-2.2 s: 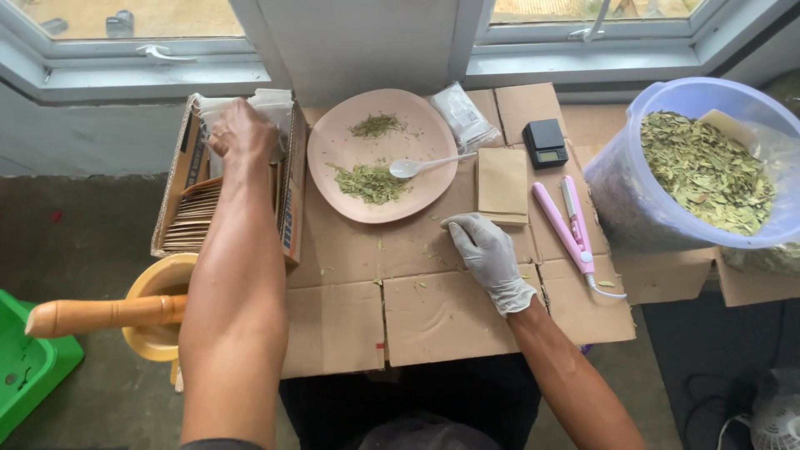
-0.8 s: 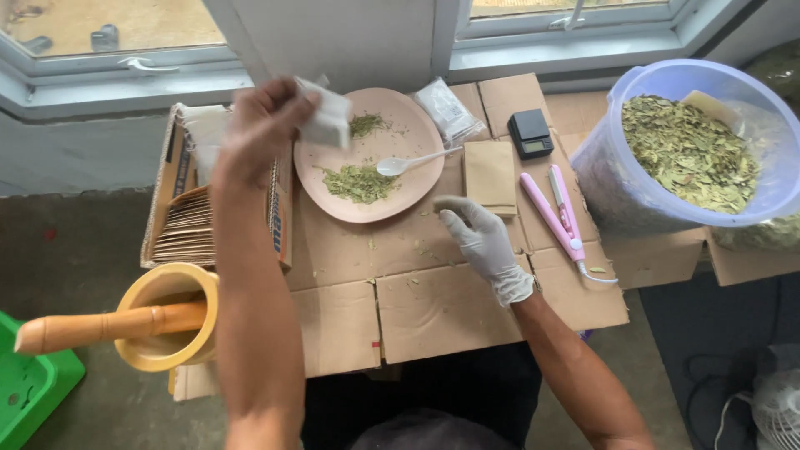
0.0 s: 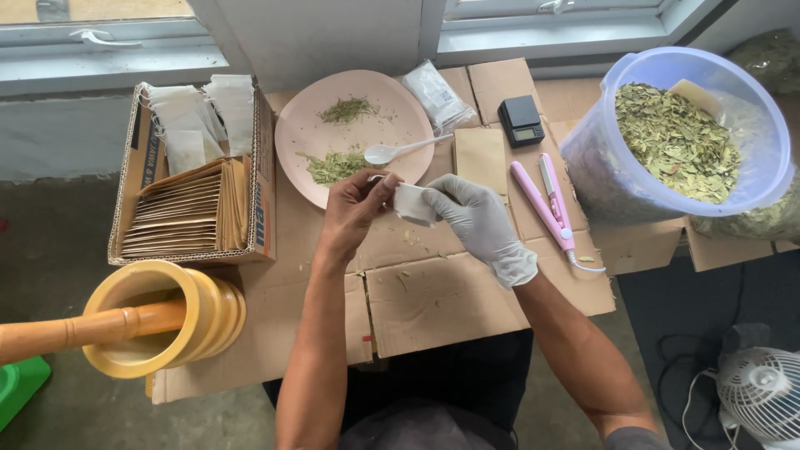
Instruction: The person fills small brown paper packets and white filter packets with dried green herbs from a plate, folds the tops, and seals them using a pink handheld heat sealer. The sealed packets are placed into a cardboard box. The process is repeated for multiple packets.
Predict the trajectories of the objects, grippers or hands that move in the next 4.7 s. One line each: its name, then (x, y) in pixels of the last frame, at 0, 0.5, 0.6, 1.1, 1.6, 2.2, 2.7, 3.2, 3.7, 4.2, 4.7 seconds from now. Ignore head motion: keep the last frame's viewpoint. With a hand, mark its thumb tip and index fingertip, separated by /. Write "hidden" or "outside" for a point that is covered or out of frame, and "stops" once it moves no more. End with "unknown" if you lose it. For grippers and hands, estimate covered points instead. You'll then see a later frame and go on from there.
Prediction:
white filter packet with herbs: (415, 204) (428, 205) (425, 206) (417, 217) (415, 213) (405, 211) (408, 220) (417, 235) (415, 238) (414, 236) (404, 233)
pink handheld heat sealer: (548, 205) (548, 205) (548, 205) (548, 205) (548, 205) (549, 198) (515, 215) (456, 224) (449, 221) (445, 222) (435, 219)
left hand: (397, 177)/(400, 182) (377, 208)/(375, 215) (412, 250)/(405, 216) (418, 235)/(379, 175) (409, 227)/(370, 165) (398, 225)/(360, 165) (400, 234)/(363, 175) (415, 244)/(383, 179) (415, 243)/(387, 179) (412, 242)/(384, 179) (401, 230)/(374, 173)
right hand: (427, 193)/(423, 198) (438, 195)/(436, 197) (435, 194)/(432, 197) (430, 196)/(428, 199) (513, 168)/(516, 152) (532, 212)/(561, 190) (513, 242)/(517, 197) (447, 248)/(448, 208) (438, 238)/(441, 208) (435, 235)/(438, 210) (427, 229)/(427, 204)

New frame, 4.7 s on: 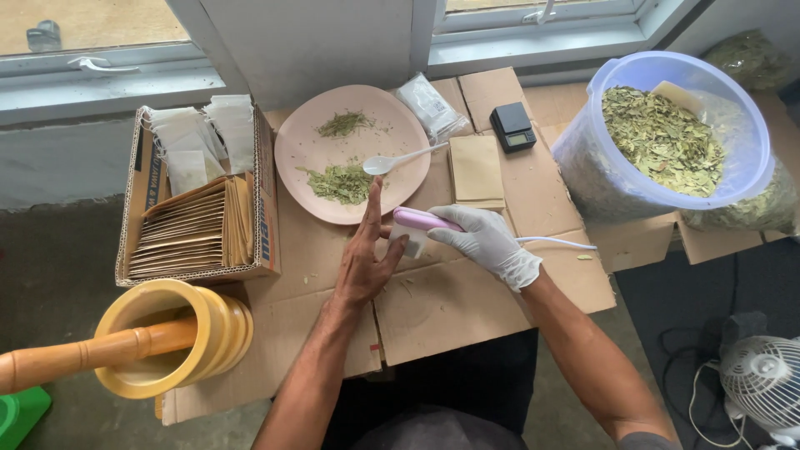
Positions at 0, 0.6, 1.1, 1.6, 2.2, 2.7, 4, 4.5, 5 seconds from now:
pink handheld heat sealer: (436, 224) (437, 220) (437, 228) (433, 241) (420, 232) (393, 236) (384, 236) (372, 237) (386, 230)

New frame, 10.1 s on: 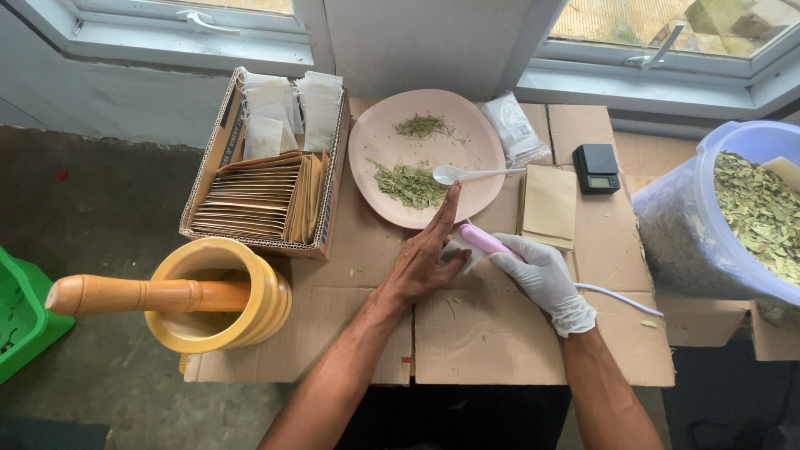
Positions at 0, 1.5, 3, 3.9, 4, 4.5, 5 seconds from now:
pink handheld heat sealer: (494, 246) (495, 247) (654, 260) (647, 262) (658, 263) stops
right hand: (485, 257)/(485, 235) (484, 256)/(485, 234) (599, 260)/(640, 235) (586, 243)/(625, 201) (568, 251)/(598, 195) (541, 256)/(547, 206) (568, 232)/(565, 226)

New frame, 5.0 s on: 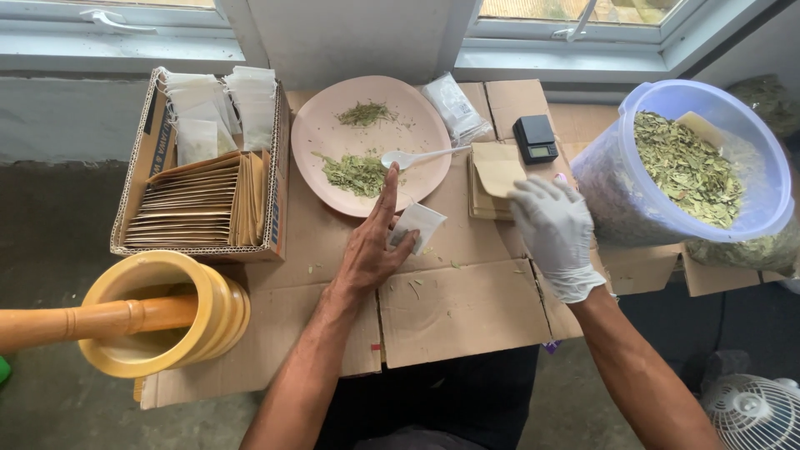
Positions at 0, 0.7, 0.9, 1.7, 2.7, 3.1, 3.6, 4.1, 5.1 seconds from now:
white filter packet with herbs: (418, 228) (427, 230) (420, 230) (479, 173) hidden hidden (450, 248) (455, 259) hidden
small brown paper packet: (500, 171) (413, 241) (405, 243) (402, 235) (407, 230) (421, 236) (425, 242) (432, 251) (435, 260)
left hand: (415, 235)/(395, 167) (423, 244)/(407, 164) (417, 242)/(397, 166) (401, 237)/(352, 165) (410, 232)/(376, 179) (437, 253)/(433, 207) (435, 261)/(435, 223) (449, 279)/(442, 203) (443, 283)/(449, 215)
right hand: (513, 201)/(509, 196) (422, 209)/(413, 197) (424, 193)/(416, 179) (483, 177)/(477, 130) (430, 229)/(427, 221) (424, 233)/(434, 233) (436, 229)/(436, 232) (428, 254)/(419, 229) (457, 249)/(456, 243)

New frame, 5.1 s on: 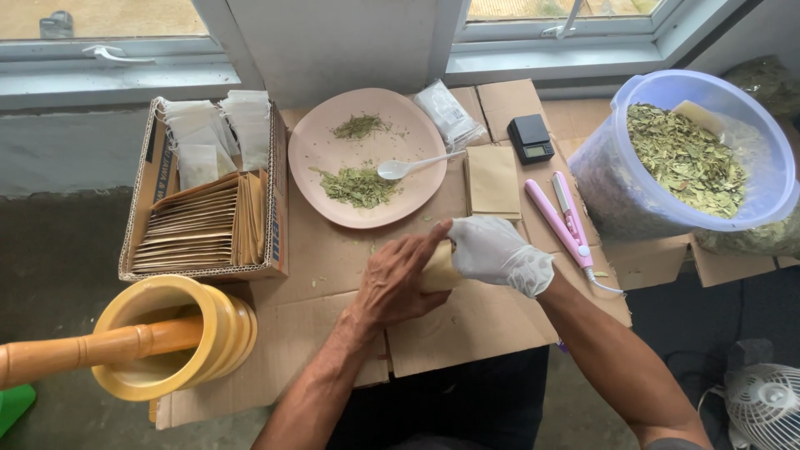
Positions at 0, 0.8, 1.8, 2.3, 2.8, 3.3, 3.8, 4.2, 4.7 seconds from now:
white filter packet with herbs: hidden (456, 229) (446, 208) (441, 214) (428, 219) (429, 226) (425, 221) (422, 227) hidden
small brown paper packet: (436, 266) (423, 254) (418, 247) stops
left hand: (447, 289)/(447, 222) (443, 273)/(405, 200) (441, 265)/(385, 197) (441, 263)/(381, 196) (438, 260)/(382, 193) (439, 263)/(387, 200) (435, 255)/(387, 196) (429, 254)/(401, 200) (431, 256)/(407, 206)
right hand: (459, 254)/(458, 248) (466, 233)/(456, 216) (455, 212)/(462, 151) (445, 213)/(452, 178) (431, 227)/(437, 196) (430, 242)/(436, 177) (428, 234)/(423, 217) (435, 238)/(428, 230) (416, 258)/(404, 242)

